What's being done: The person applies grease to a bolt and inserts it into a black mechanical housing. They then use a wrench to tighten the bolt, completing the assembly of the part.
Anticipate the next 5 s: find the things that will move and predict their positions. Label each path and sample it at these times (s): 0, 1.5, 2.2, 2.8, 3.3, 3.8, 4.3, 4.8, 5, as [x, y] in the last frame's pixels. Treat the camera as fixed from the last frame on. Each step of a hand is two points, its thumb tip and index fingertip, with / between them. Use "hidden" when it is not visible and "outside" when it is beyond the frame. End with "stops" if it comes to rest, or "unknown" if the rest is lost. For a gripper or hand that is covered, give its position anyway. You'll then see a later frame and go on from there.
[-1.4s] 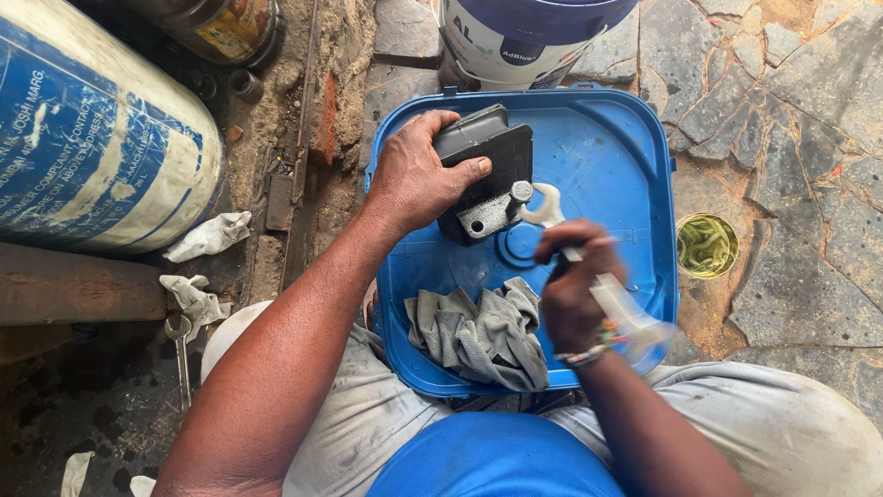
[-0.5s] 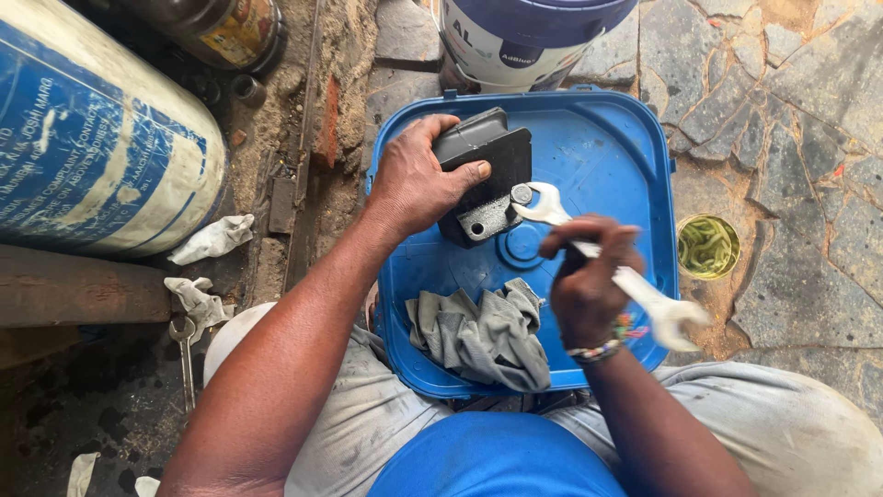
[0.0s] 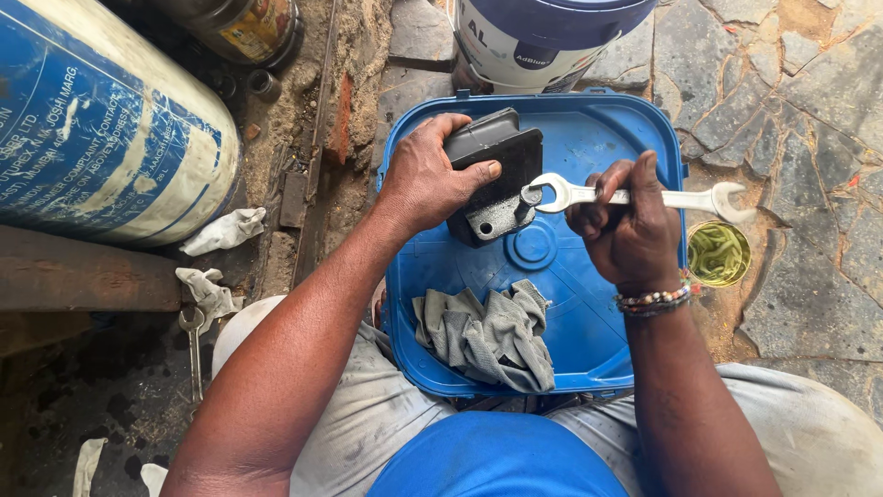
large silver open-ended wrench: [637, 197] [627, 192] [648, 211] [621, 187] [629, 267] [692, 180] [638, 205] [642, 250] [645, 198]
right hand: [659, 156]/[610, 197] [618, 157]/[586, 191] [649, 172]/[606, 197] [624, 152]/[583, 183] [637, 222]/[586, 239] [650, 167]/[608, 185] [614, 190]/[594, 192] [649, 222]/[607, 231] [678, 164]/[621, 195]

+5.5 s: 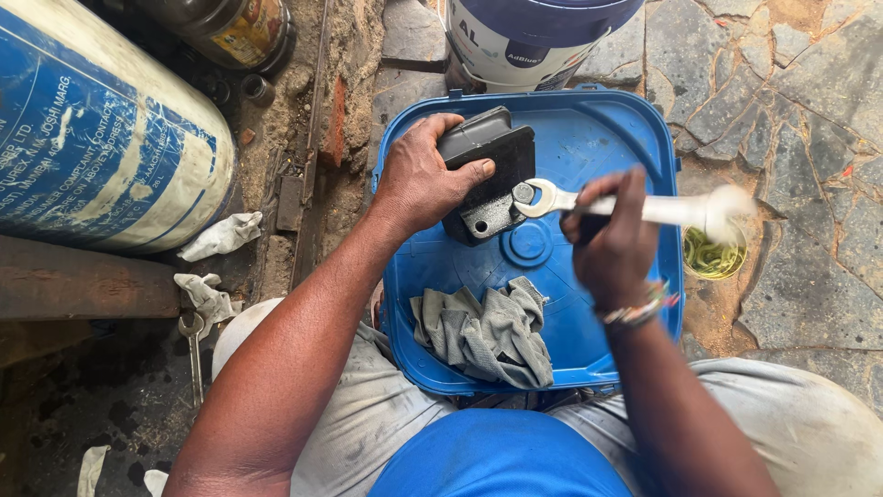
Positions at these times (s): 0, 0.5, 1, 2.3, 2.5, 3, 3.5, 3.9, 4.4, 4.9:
large silver open-ended wrench: [631, 206] [637, 244] [615, 234] [633, 192] [636, 193] [659, 261] [626, 179] [617, 205] [643, 214] [612, 180]
right hand: [604, 182]/[586, 202] [668, 208]/[601, 229] [591, 202]/[568, 220] [682, 159]/[625, 189] [641, 171]/[606, 189] [623, 224]/[585, 220] [623, 149]/[571, 181] [605, 173]/[562, 198] [649, 186]/[595, 201] [618, 154]/[571, 183]

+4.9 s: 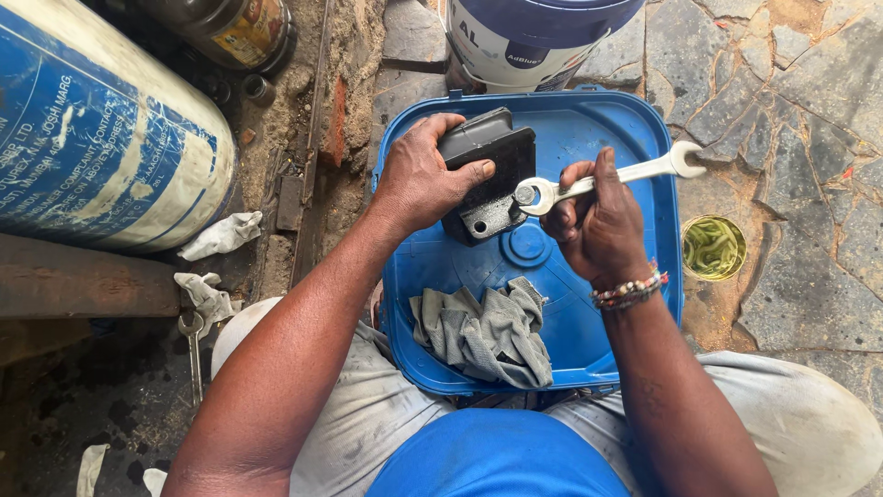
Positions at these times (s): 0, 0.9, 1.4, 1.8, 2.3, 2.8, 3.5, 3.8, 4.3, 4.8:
large silver open-ended wrench: [611, 178] [614, 177] [600, 161] [613, 170] [520, 285] [650, 212] [597, 270] [578, 291] [624, 231] [620, 263]
left hand: [490, 174]/[461, 122] [497, 181]/[463, 127] [499, 190]/[466, 125] [502, 182]/[462, 127] stops
right hand: [617, 152]/[570, 181] [619, 149]/[577, 185] [605, 132]/[564, 177] [614, 142]/[575, 179] [496, 274]/[491, 264] [682, 177]/[607, 203] [565, 237]/[542, 244] [596, 261]/[543, 261] [640, 195]/[584, 225] [657, 235]/[593, 246]

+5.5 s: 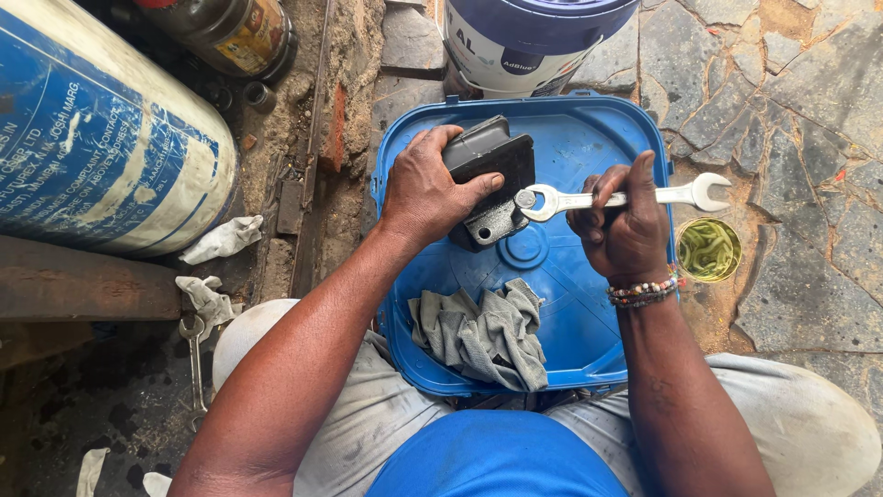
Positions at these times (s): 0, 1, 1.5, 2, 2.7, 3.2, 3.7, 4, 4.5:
large silver open-ended wrench: [624, 197] [623, 193] [586, 272] [647, 230] [624, 197] [577, 284] [627, 209] [624, 214] [554, 286]
right hand: [655, 155]/[608, 201] [616, 159]/[577, 198] [595, 239]/[546, 239] [657, 192]/[595, 223] [627, 159]/[585, 202] [576, 245]/[534, 246] [624, 172]/[578, 209] [620, 178]/[575, 212] [552, 266]/[521, 249]

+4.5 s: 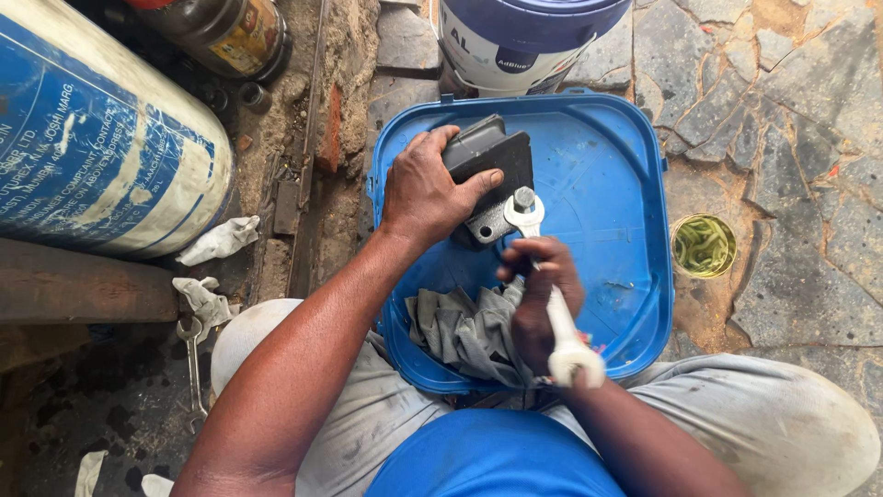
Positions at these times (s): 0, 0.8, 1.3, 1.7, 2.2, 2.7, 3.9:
large silver open-ended wrench: [549, 287] [627, 222] [550, 296] [624, 236] [570, 280] [623, 248] [633, 229]
right hand: [547, 267]/[516, 251] [641, 183]/[591, 225] [548, 257]/[514, 261] [612, 198]/[575, 227] [549, 238]/[526, 249] [623, 209]/[579, 238] [643, 186]/[599, 228]

